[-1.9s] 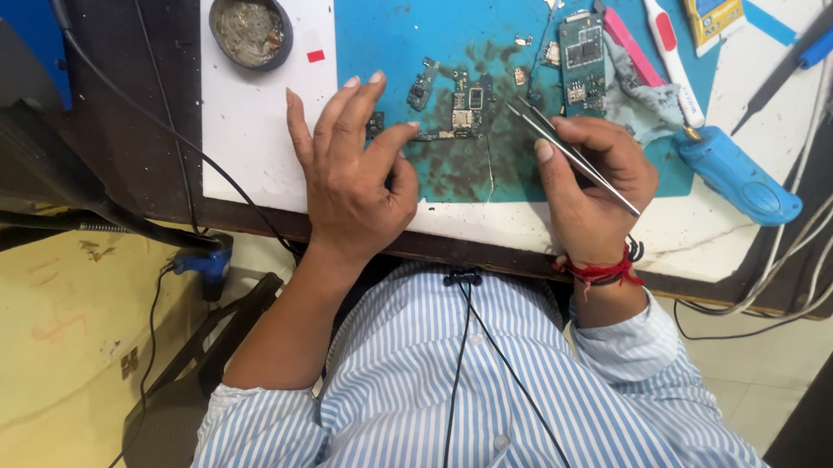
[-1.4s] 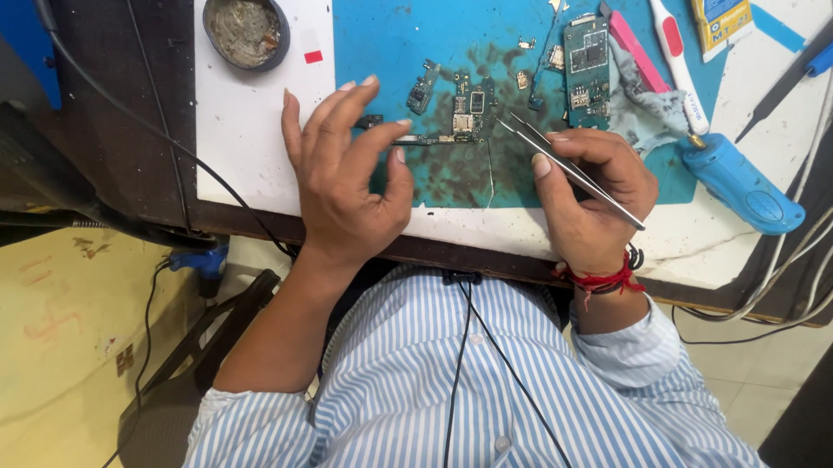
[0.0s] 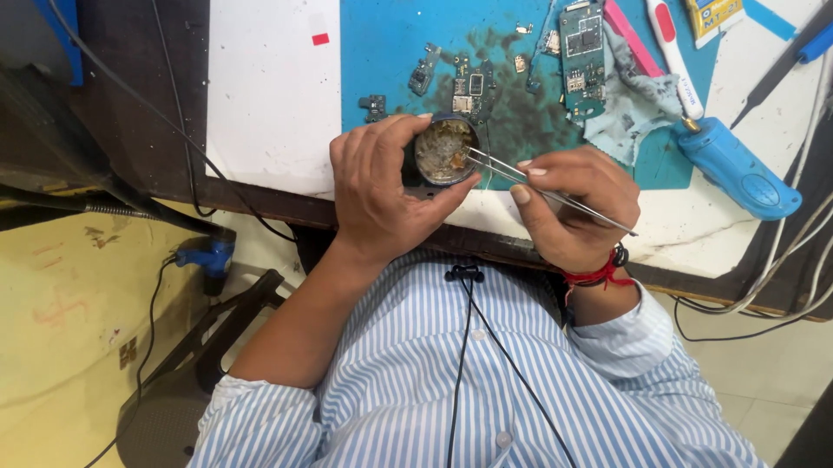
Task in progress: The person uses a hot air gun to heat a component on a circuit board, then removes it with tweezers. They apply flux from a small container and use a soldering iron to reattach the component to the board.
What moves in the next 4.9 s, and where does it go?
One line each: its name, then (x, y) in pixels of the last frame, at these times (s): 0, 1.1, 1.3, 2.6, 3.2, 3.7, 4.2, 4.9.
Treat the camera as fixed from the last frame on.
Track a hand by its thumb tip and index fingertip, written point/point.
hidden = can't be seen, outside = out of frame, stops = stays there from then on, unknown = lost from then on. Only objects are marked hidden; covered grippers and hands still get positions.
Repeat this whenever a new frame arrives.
small round flux container: (445, 152) (448, 154) (449, 153) (447, 154) (449, 154) (428, 145) (293, 48) (293, 48)
metal tweezers: (552, 192) (538, 188) (535, 186) (535, 177) (537, 172) (563, 170) (567, 141) (569, 139)
left hand: (475, 180)/(423, 121) (478, 182)/(425, 125) (480, 181)/(427, 129) (478, 181)/(425, 126) (477, 181)/(426, 126) (458, 167)/(397, 111) (375, 101)/(322, 54) (458, 144)/(446, 127)
right hand: (519, 183)/(537, 174) (504, 177)/(518, 169) (503, 179)/(514, 167) (501, 174)/(513, 160) (503, 174)/(514, 155) (532, 165)/(546, 150) (534, 138)/(546, 123) (539, 136)/(552, 120)

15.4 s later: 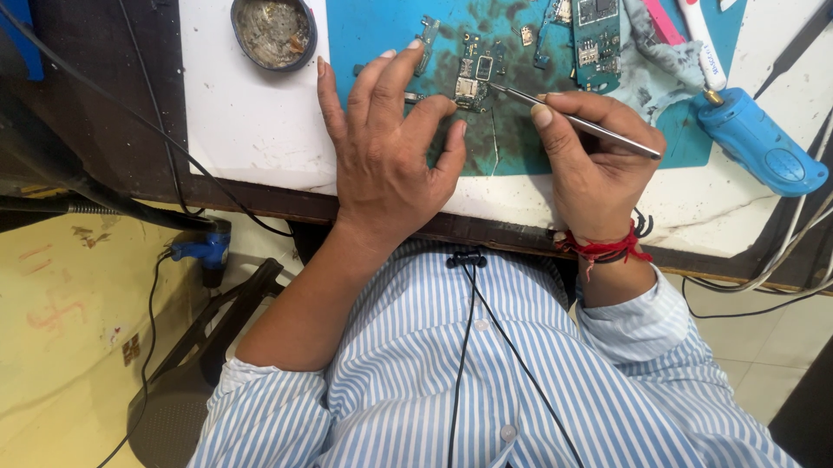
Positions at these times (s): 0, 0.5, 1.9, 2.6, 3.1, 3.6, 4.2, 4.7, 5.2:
metal tweezers: (574, 120) (570, 122) (578, 125) (608, 110) (618, 20) (633, 14) (633, 14) (656, 6) (524, 55)
corded soldering iron: hidden hidden hidden hidden hidden hidden (680, 103) (662, 90) (619, 143)
right hand: (539, 114)/(552, 99) (535, 116)/(547, 101) (544, 113)/(554, 104) (575, 101)/(600, 66) (576, 92)/(622, 54) (577, 103)/(601, 83) (651, 43)/(666, 22) (654, 58)/(674, 52) (573, 147)/(582, 160)

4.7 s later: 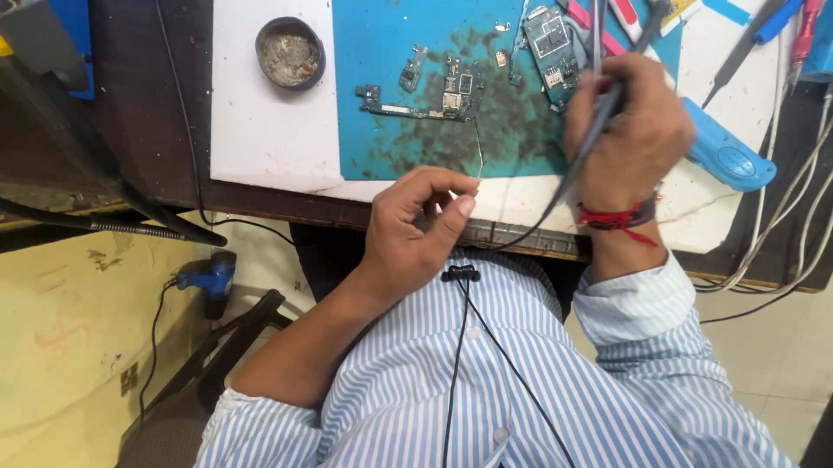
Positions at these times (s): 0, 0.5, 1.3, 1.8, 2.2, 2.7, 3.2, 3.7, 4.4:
metal tweezers: (596, 39) (492, 78) (344, 133) (354, 85) (363, 85) (364, 81) (366, 83) (365, 73) (366, 83)
L-shaped phone circuit board: (454, 94) (454, 94) (452, 92) (440, 95) (438, 89) (439, 84) (441, 93) (440, 84) (439, 91)
corded soldering iron: (609, 104) (567, 135) (488, 102) (486, 105) (531, 120) (531, 171) (530, 176) stops
left hand: (471, 200)/(474, 182) (464, 145)/(467, 96) (387, 133)/(378, 114) (402, 86)/(387, 70) (406, 84)/(393, 74) (411, 79)/(398, 72) (411, 83)/(399, 77) (408, 75)/(395, 67) (408, 80)/(394, 72)
right hand: (600, 79)/(613, 72) (532, 142)/(537, 149) (472, 125)/(475, 82) (447, 122)/(466, 81) (508, 114)/(525, 86) (497, 149)/(508, 131) (484, 144)/(497, 130) stops

